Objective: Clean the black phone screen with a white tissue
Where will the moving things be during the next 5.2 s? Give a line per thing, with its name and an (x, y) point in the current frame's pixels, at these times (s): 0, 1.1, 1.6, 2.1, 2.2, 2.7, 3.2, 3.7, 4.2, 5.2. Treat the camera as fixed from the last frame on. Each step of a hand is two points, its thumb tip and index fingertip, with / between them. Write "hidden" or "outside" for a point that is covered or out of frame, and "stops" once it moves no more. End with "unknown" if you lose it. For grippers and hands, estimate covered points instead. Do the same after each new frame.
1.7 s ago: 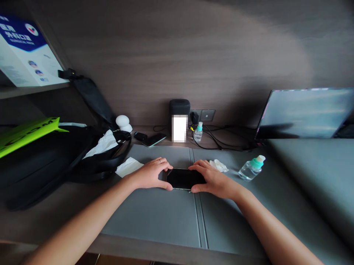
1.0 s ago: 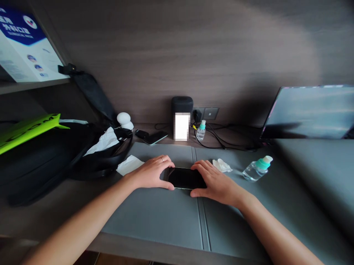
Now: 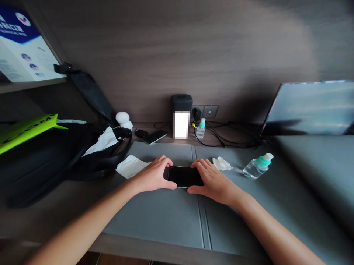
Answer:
clear screen protector: (185, 177) (185, 176) (184, 175) (184, 176) (185, 174) (184, 164) (177, 154) (176, 157) stops
crumpled white tissue: (222, 163) (222, 163) (222, 163) (222, 163) (222, 163) (222, 163) (222, 163) (217, 163) (214, 164) (187, 175)
left hand: (175, 185)/(172, 167) (174, 186)/(172, 167) (174, 186)/(172, 167) (175, 186)/(174, 166) (176, 186)/(176, 164) (174, 164)/(177, 163) (162, 149)/(161, 158) (169, 156)/(168, 150) (174, 189)/(175, 167) (174, 191)/(177, 169)
right hand: (188, 189)/(190, 170) (188, 189)/(191, 172) (189, 188)/(190, 169) (189, 187)/(190, 168) (190, 184)/(190, 165) (194, 166)/(193, 158) (209, 157)/(213, 154) (220, 162)/(217, 159) (217, 163)/(212, 162) (189, 178)/(182, 180)

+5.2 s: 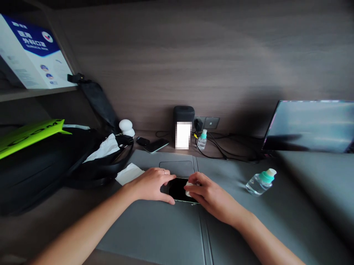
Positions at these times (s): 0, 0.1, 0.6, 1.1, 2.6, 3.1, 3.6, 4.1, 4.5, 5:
crumpled white tissue: (189, 188) (183, 191) (176, 190) (172, 187) (168, 190) (169, 191) (180, 195) (187, 189) (192, 190) (190, 189)
right hand: (190, 192)/(183, 193) (187, 193)/(179, 194) (178, 193)/(176, 197) (175, 199)/(171, 198) (175, 198)/(170, 196) (174, 197)/(174, 201) (181, 196)/(181, 202) (186, 190)/(186, 197) (190, 190)/(190, 198) (192, 191)/(194, 199)

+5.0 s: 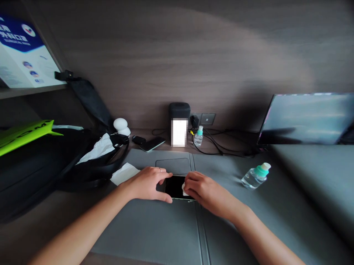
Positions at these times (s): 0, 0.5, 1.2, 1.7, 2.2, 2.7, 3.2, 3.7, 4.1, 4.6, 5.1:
crumpled white tissue: (185, 189) (186, 192) (203, 190) (207, 194) (201, 182) (172, 185) (169, 197) (200, 194) (199, 185) stops
left hand: (172, 203)/(174, 178) (172, 204)/(174, 177) (172, 203)/(175, 177) (172, 207)/(174, 178) (171, 207)/(174, 178) (175, 205)/(174, 175) (172, 190)/(173, 177) (173, 199)/(173, 178) (174, 196)/(170, 177) (159, 161)/(158, 165) (150, 157)/(147, 161)
right hand: (188, 189)/(190, 198) (189, 193)/(188, 197) (206, 189)/(207, 196) (205, 193)/(210, 201) (201, 179)/(202, 187) (173, 196)/(168, 188) (173, 199)/(168, 200) (201, 194)/(202, 201) (200, 185)/(199, 190) stops

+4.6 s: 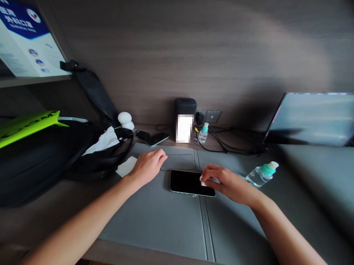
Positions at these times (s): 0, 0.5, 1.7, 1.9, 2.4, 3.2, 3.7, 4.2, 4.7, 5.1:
crumpled white tissue: (203, 181) (204, 182) (192, 189) (205, 193) (200, 177) (190, 187) (217, 191) (221, 167) (227, 168) (227, 168)
left hand: (165, 155)/(163, 159) (155, 151)/(152, 155) (177, 199)/(175, 175) (175, 195)/(174, 177) (175, 194)/(173, 177) (174, 195)/(176, 173) (174, 194)/(177, 173) (172, 170)/(173, 158) (167, 169)/(170, 152) (167, 168)/(176, 155)
right hand: (205, 181)/(204, 185) (204, 180)/(203, 184) (196, 190)/(193, 196) (205, 193)/(205, 199) (203, 177)/(201, 182) (192, 188)/(189, 194) (212, 189)/(214, 197) (217, 165)/(212, 158) (209, 167)/(206, 154) (203, 169)/(200, 153)

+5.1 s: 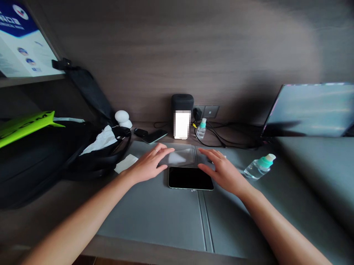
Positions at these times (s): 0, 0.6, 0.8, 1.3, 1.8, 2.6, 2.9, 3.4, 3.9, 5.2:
clear screen protector: (181, 155) (187, 172) (188, 173) (185, 177) stops
crumpled white tissue: (221, 156) (221, 156) (221, 156) (221, 156) (221, 156) (221, 156) (221, 156) (221, 156) (221, 156) (214, 163)
left hand: (165, 164)/(173, 151) (172, 170)/(182, 173) (173, 173)/(183, 177) (174, 190)/(179, 168) (173, 191)/(178, 169) (172, 190)/(176, 172) (173, 189)/(176, 174) (173, 189)/(177, 173) (173, 188)/(173, 175) (172, 188)/(173, 174)
right hand: (200, 164)/(197, 149) (193, 180)/(186, 164) (193, 182)/(184, 168) (198, 191)/(190, 171) (198, 195)/(191, 173) (199, 191)/(188, 174) (199, 190)/(188, 173) (204, 190)/(193, 170) (202, 180)/(193, 170) (214, 161)/(211, 162)

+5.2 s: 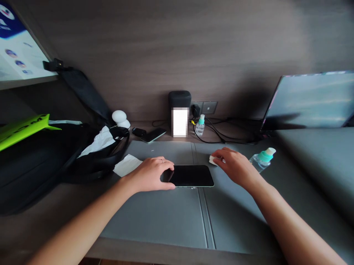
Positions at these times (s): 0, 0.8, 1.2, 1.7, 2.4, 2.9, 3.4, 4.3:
crumpled white tissue: (213, 160) (202, 175) (200, 175) (197, 174) (192, 176) (189, 176) (187, 176) (187, 178)
left hand: (172, 187)/(173, 172) (173, 187)/(174, 171) (173, 187)/(170, 175) (174, 187)/(165, 180) stops
right hand: (214, 158)/(211, 159) (201, 174)/(201, 177) (202, 173)/(201, 176) (199, 173)/(199, 177) (193, 175)/(190, 178) (191, 175)/(187, 178) (190, 176)/(186, 179) (190, 175)/(190, 179)

